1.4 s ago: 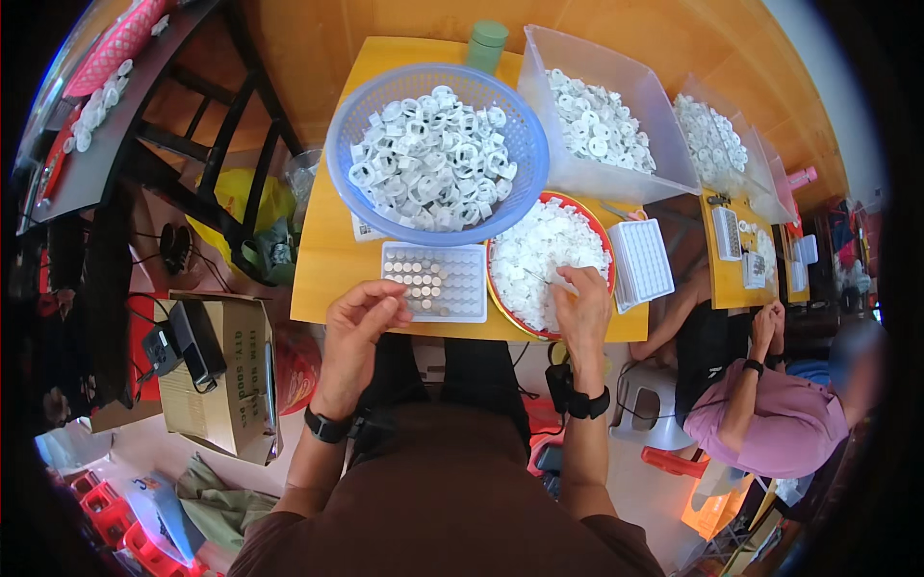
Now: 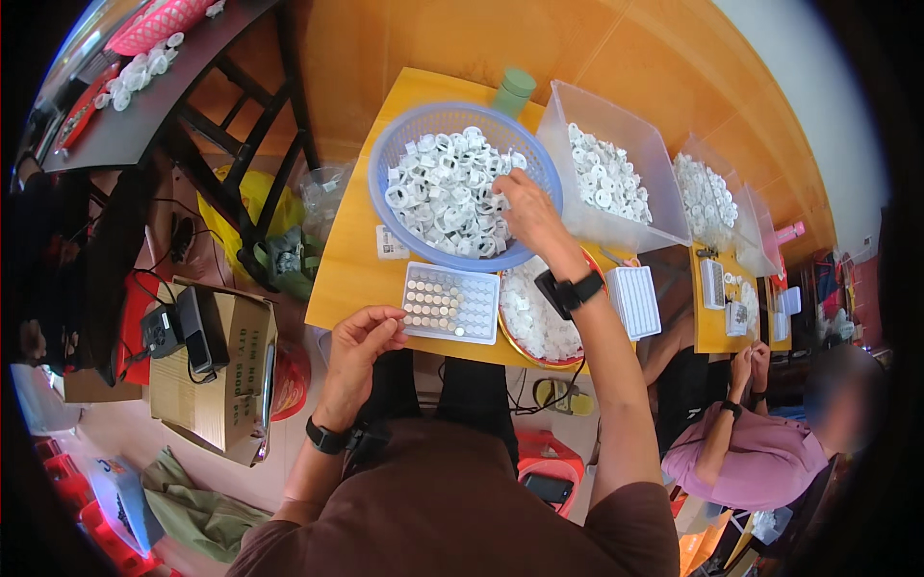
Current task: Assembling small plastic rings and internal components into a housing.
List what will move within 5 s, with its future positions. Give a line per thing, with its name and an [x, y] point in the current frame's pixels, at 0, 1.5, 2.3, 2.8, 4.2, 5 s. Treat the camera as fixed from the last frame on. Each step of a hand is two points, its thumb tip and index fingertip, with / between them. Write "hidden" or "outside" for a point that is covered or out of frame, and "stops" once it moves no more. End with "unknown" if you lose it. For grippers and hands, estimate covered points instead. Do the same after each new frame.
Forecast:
round white plastic housing: [501, 193] [390, 290] [435, 320] [452, 330] [425, 323] [455, 329]
left hand: [391, 321]/[400, 312] [370, 285]/[393, 273] [415, 316]/[435, 303] [438, 327]/[451, 313] [407, 318]/[423, 305] [441, 324]/[455, 311]
right hand: [514, 205]/[505, 199] [482, 322]/[484, 315] [469, 328]/[473, 319] [464, 337]/[467, 328] [463, 298]/[463, 292] [471, 333]/[474, 322]

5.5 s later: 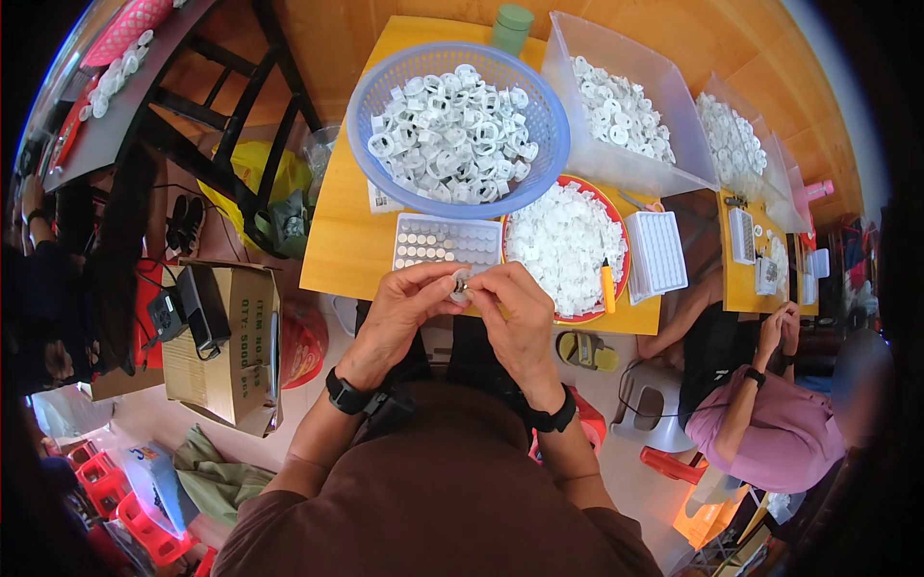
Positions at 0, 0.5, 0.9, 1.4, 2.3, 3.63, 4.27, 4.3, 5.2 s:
round white plastic housing: [461, 286] [468, 296] [482, 310] [490, 311] [481, 309] [464, 299] [472, 312] [472, 313] [487, 313]
small white plastic cover: hidden hidden hidden hidden hidden [555, 287] [476, 314] [476, 314] hidden
left hand: [448, 282]/[463, 267] [460, 292]/[473, 281] [476, 309]/[490, 296] [479, 305]/[494, 297] [468, 301]/[484, 293] [449, 290]/[468, 283] [460, 301]/[477, 290] [460, 302]/[477, 291] [481, 310]/[491, 299]
right hand: [476, 290]/[478, 282] [475, 298]/[478, 292] [491, 312]/[498, 305] [497, 312]/[504, 302] [487, 304]/[498, 292] [561, 290]/[553, 274] [489, 318]/[488, 306] [489, 318]/[489, 307] [492, 317]/[502, 303]

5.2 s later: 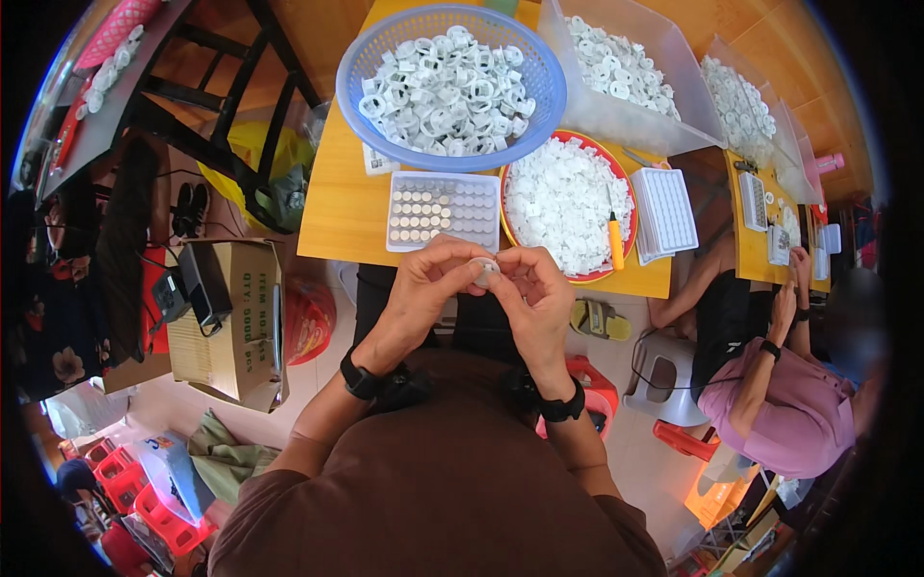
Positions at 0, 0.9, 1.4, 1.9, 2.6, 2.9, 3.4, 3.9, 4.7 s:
round white plastic housing: [485, 270] [478, 275] [488, 268] [490, 270] [490, 264] [475, 265] [474, 244] hidden hidden
left hand: [479, 267]/[489, 255] [476, 269]/[484, 260] [477, 270]/[484, 253] [477, 286]/[487, 256] [481, 268]/[490, 250] [466, 266]/[474, 255] [466, 250]/[478, 233] [437, 230]/[449, 214] [392, 237]/[405, 225]
right hand: [490, 274]/[501, 260] [482, 271]/[490, 269] [496, 275]/[501, 255] [502, 279]/[503, 258] [497, 275]/[503, 258] [485, 271]/[488, 258] [484, 252]/[487, 239] [654, 90]/[651, 80] [461, 121]/[452, 107]

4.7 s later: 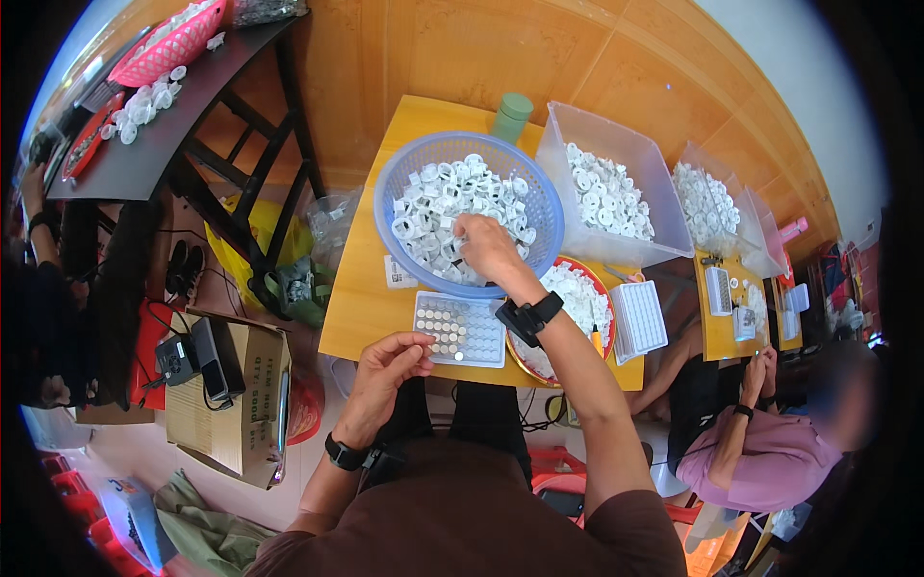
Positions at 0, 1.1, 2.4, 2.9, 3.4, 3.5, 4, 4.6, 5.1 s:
round white plastic housing: [459, 239] [471, 328] [424, 343] [409, 346] [415, 348] [415, 349] [436, 355] [448, 358] [449, 355]
left hand: [417, 349]/[427, 339] [461, 326]/[463, 318] [408, 333]/[433, 330] [389, 334]/[413, 329] [395, 336]/[420, 331] [395, 337]/[420, 332] [419, 345]/[438, 338] [434, 352]/[450, 342] [434, 345]/[450, 337]
right hand: [470, 245]/[463, 231] [494, 338]/[493, 310] [533, 349]/[535, 341] [469, 352]/[474, 347] [460, 358]/[464, 354] [460, 358]/[464, 354] [462, 358]/[470, 352] [457, 360]/[462, 354] [462, 371]/[461, 353]

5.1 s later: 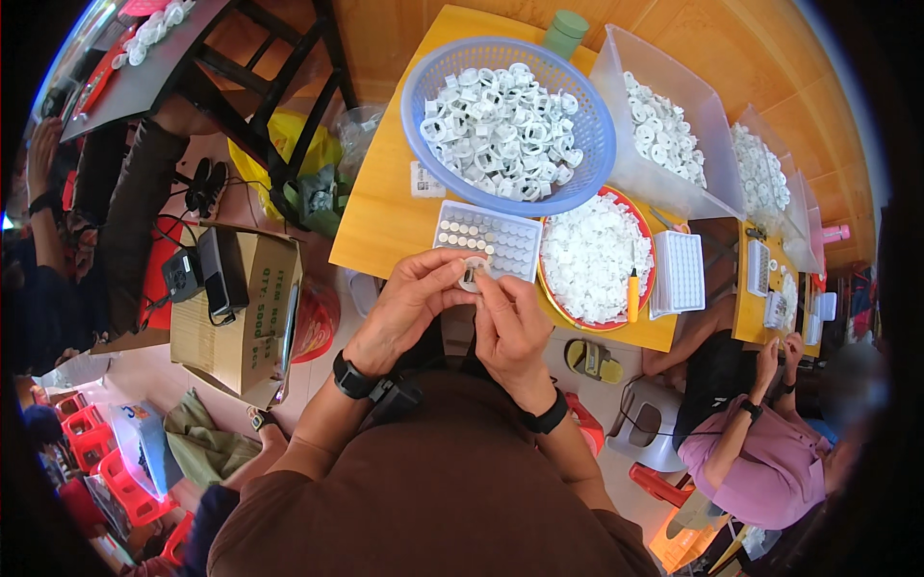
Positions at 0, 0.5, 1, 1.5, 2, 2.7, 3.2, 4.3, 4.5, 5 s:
round white plastic housing: [472, 276] [442, 268] [453, 270] [473, 275] [477, 277] [494, 281] [500, 286] [509, 285] [488, 281] [475, 287]
left hand: [456, 261]/[476, 254] [423, 256]/[444, 248] [435, 260]/[456, 251] [458, 264]/[476, 257] [470, 265]/[483, 258] [489, 270]/[501, 264] [492, 273]/[507, 267] [494, 270]/[512, 267] [471, 264]/[492, 261] [459, 266]/[480, 266]
right hand: [485, 296]/[486, 274] [504, 245]/[506, 236] [494, 241]/[495, 238] [499, 278]/[501, 269] [496, 286]/[489, 267] [503, 285]/[503, 275] [506, 286]/[513, 279] [516, 282]/[525, 272] [525, 296]/[532, 281] [586, 314]/[591, 308]

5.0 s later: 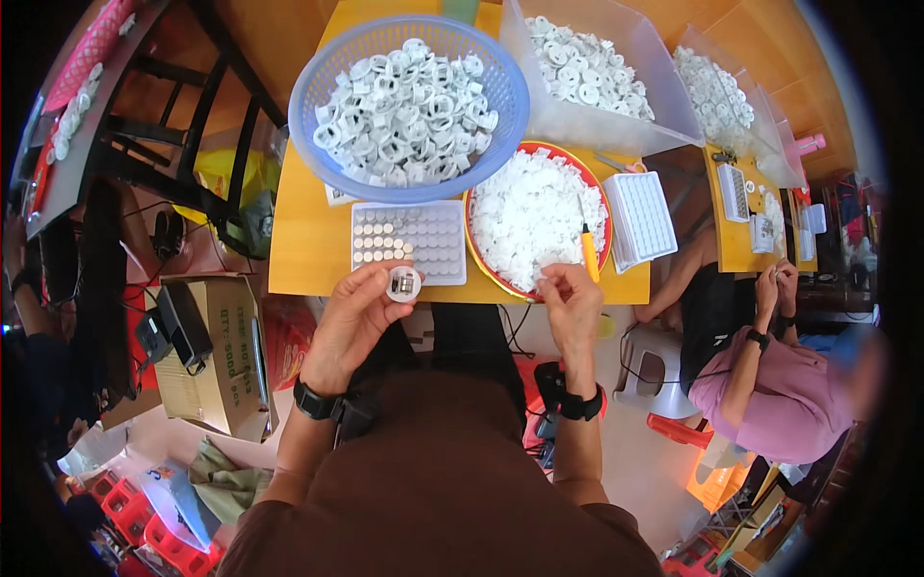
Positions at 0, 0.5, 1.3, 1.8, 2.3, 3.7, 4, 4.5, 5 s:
round white plastic housing: [403, 284] [408, 286] [411, 292] [418, 296] [455, 295] [458, 292] [455, 295] [456, 299] [451, 302]
small white plastic cover: hidden hidden hidden [533, 268] [519, 272] [486, 286] [459, 297] [459, 301] [452, 305]
left hand: [378, 267]/[406, 260] [383, 271]/[410, 263] [386, 279]/[412, 269] [392, 282]/[419, 272] [437, 278]/[461, 274] [441, 278]/[464, 271] [440, 280]/[461, 275] [445, 284]/[463, 276] [444, 290]/[458, 280]
right hand: [545, 281]/[550, 274] [535, 274]/[539, 269] [547, 255]/[548, 245] [531, 273]/[537, 257] [531, 268]/[523, 258] [491, 294]/[494, 276] [469, 302]/[464, 287] stops

